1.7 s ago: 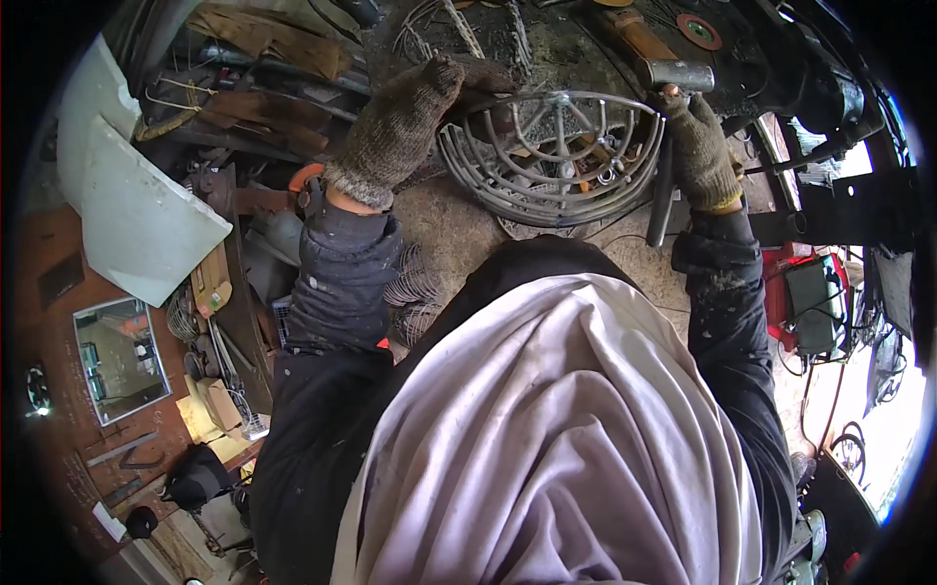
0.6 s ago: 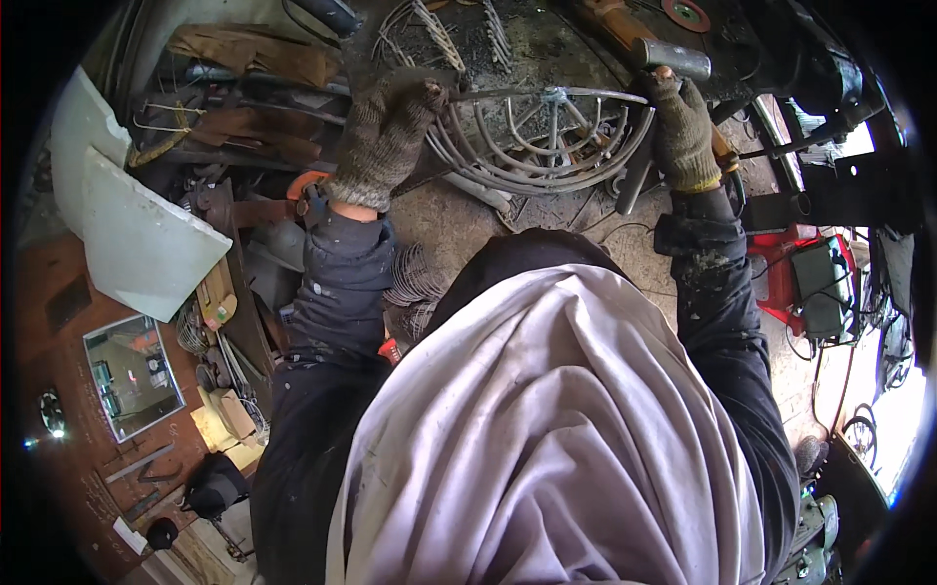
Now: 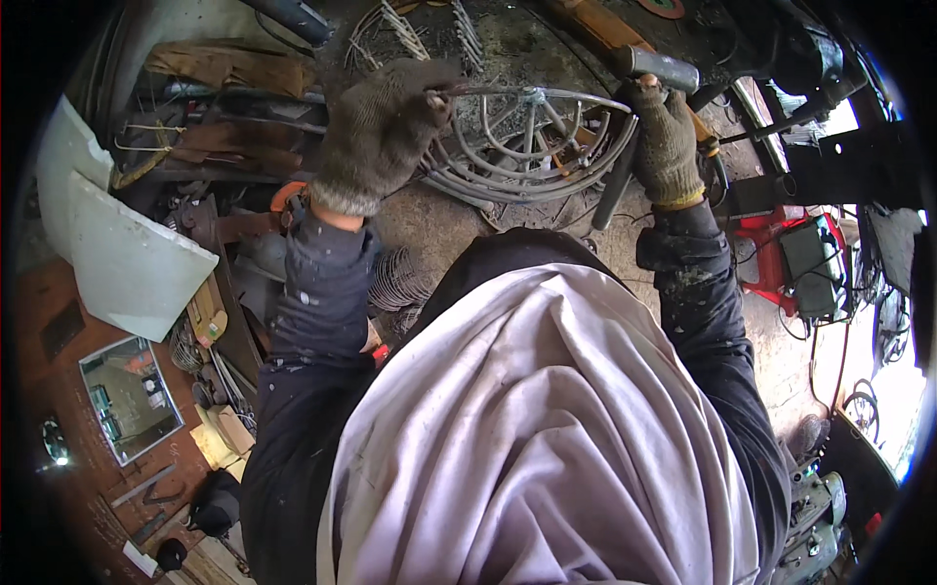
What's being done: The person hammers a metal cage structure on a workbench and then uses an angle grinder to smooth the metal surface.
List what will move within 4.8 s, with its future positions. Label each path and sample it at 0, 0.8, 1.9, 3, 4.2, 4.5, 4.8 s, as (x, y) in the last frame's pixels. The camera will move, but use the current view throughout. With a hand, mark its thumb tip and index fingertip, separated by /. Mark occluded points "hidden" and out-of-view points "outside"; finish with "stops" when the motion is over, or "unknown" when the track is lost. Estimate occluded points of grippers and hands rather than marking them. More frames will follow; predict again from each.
metal wire cage: (530, 145) (498, 117) (484, 88) (489, 75) (495, 97) (492, 97) (486, 87)
steel hammer with metal handle: (647, 105) (640, 114) (615, 101) (600, 103) (587, 103) (868, 245) (755, 101)
left hand: (441, 100)/(444, 67) (449, 124)/(429, 121) (459, 100)/(437, 96) (472, 107)/(444, 101) (445, 96)/(429, 96) (436, 113)/(413, 94) (419, 113)/(412, 105)
right hand: (641, 78)/(623, 82) (621, 105)/(618, 71) (601, 175)/(608, 159) (598, 161)/(607, 143) (584, 157)/(586, 136) (715, 229)/(660, 139) (696, 160)/(658, 120)

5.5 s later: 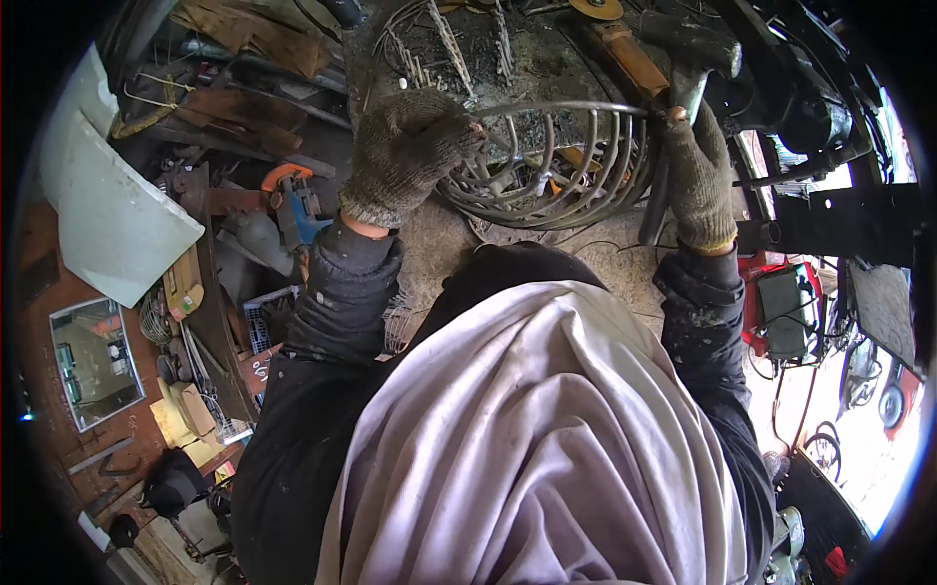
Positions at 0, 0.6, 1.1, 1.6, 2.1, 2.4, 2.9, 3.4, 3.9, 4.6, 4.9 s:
metal wire cage: (545, 164) (549, 155) (546, 149) (566, 150) (560, 143) (542, 110) (545, 109) (536, 93) (539, 92) (538, 103) (539, 99)
steel hammer with metal handle: (682, 95) (666, 87) (662, 83) (670, 97) (679, 76) (670, 156) (842, 227) (889, 311) (716, 153) (871, 268) (761, 167)
left hand: (478, 125)/(473, 124) (520, 88)/(527, 83) (503, 91)/(498, 48) (477, 59)/(490, 27) (532, 115)/(505, 102) (488, 96)/(463, 84) (487, 96)/(462, 86) (476, 85)/(459, 75) (464, 75)/(446, 61) (466, 86)/(450, 74) (472, 92)/(455, 75)
right hand: (671, 104)/(659, 91) (648, 97)/(640, 89) (651, 97)/(636, 83) (667, 105)/(657, 93) (648, 86)/(650, 78) (641, 196)/(636, 151) (771, 225)/(749, 147) (815, 329)/(800, 247) (687, 193)/(666, 157) (758, 205)/(718, 147) (692, 214)/(672, 158)

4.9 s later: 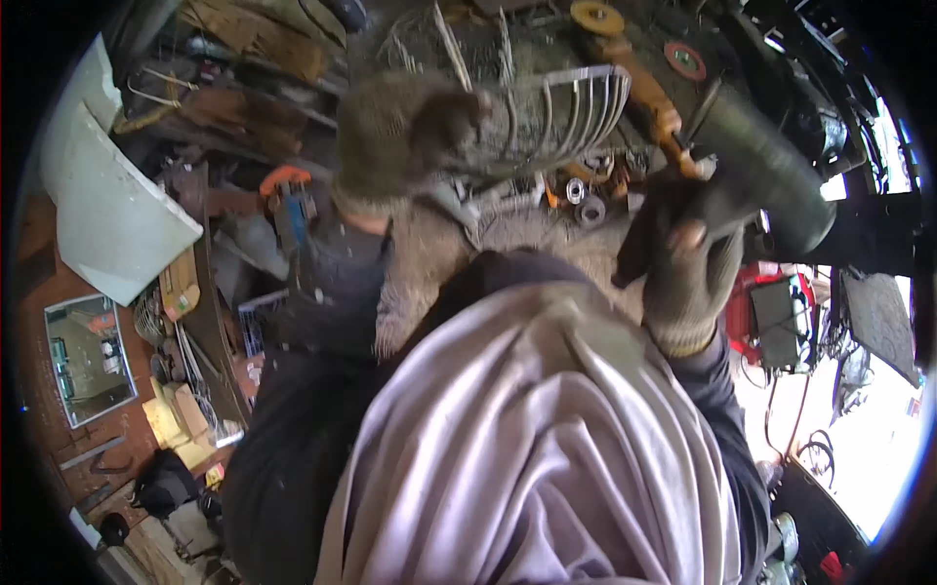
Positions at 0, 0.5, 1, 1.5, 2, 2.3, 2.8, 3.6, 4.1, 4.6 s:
metal wire cage: (539, 123) (543, 130) (526, 132) (532, 142) (536, 133) (520, 119) (516, 119) (519, 127) (520, 130) (508, 147)
steel hammer with metal handle: (744, 187) (797, 268) (649, 171) (633, 171) (666, 171) (719, 159) (651, 153) (767, 177) (701, 127) (702, 117)
left hand: (477, 114)/(460, 96) (478, 106)/(467, 95) (469, 89)/(450, 89) (476, 109)/(458, 103) (464, 89)/(448, 83) (447, 81)/(434, 76) (444, 76)/(424, 78) (447, 85)/(429, 91) (444, 87)/(430, 89) (431, 111)/(415, 106)
right hand: (678, 232)/(661, 180) (663, 244)/(670, 200) (620, 211)/(620, 179) (612, 208)/(623, 182) (721, 227)/(699, 187) (678, 201)/(687, 162) (625, 192)/(630, 157) (704, 198)/(702, 154) (673, 161)/(663, 139) (654, 150)/(660, 128)

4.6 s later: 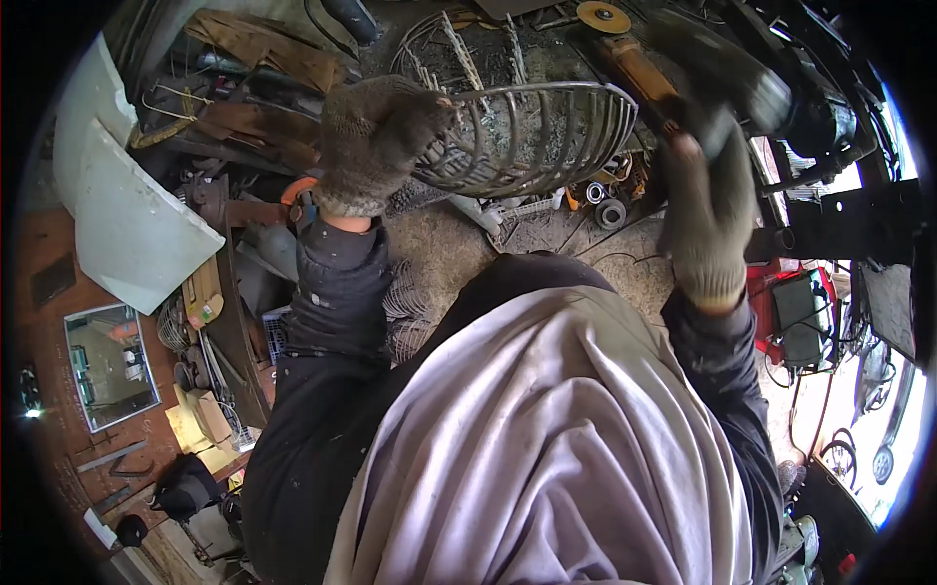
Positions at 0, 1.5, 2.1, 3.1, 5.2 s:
metal wire cage: (524, 139) (530, 79) (473, 70) (478, 85) (483, 70)
steel hammer with metal handle: (717, 99) (592, 102) stops
orange angle grinder: (646, 79) (646, 79) (646, 79) (652, 87) (715, 105)
left hand: (443, 106)/(427, 101) (394, 128)/(409, 121) (364, 42)/(397, 39) (424, 48)/(399, 53) (744, 210)/(716, 138)
right hand: (672, 135)/(677, 114) (596, 132)/(589, 116) (699, 159)/(674, 142) (684, 173)/(679, 172) (742, 190)/(726, 122)

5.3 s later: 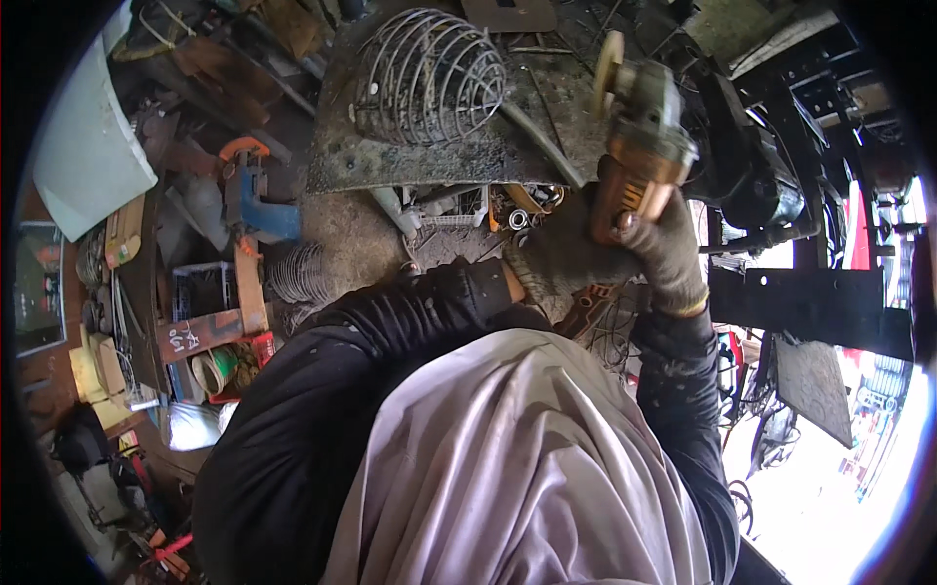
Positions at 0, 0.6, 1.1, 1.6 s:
metal wire cage: (430, 78) (424, 103) (439, 106) (468, 130)
orange angle grinder: (641, 158) (585, 206) (549, 222) (561, 284)
left hand: (650, 262)/(643, 193) (387, 40)/(364, 21) (404, 19)/(388, 16) (436, 32)/(439, 3)
right hand: (633, 227)/(640, 175) (576, 242)/(591, 209) (542, 276)/(561, 231) (548, 337)/(574, 292)

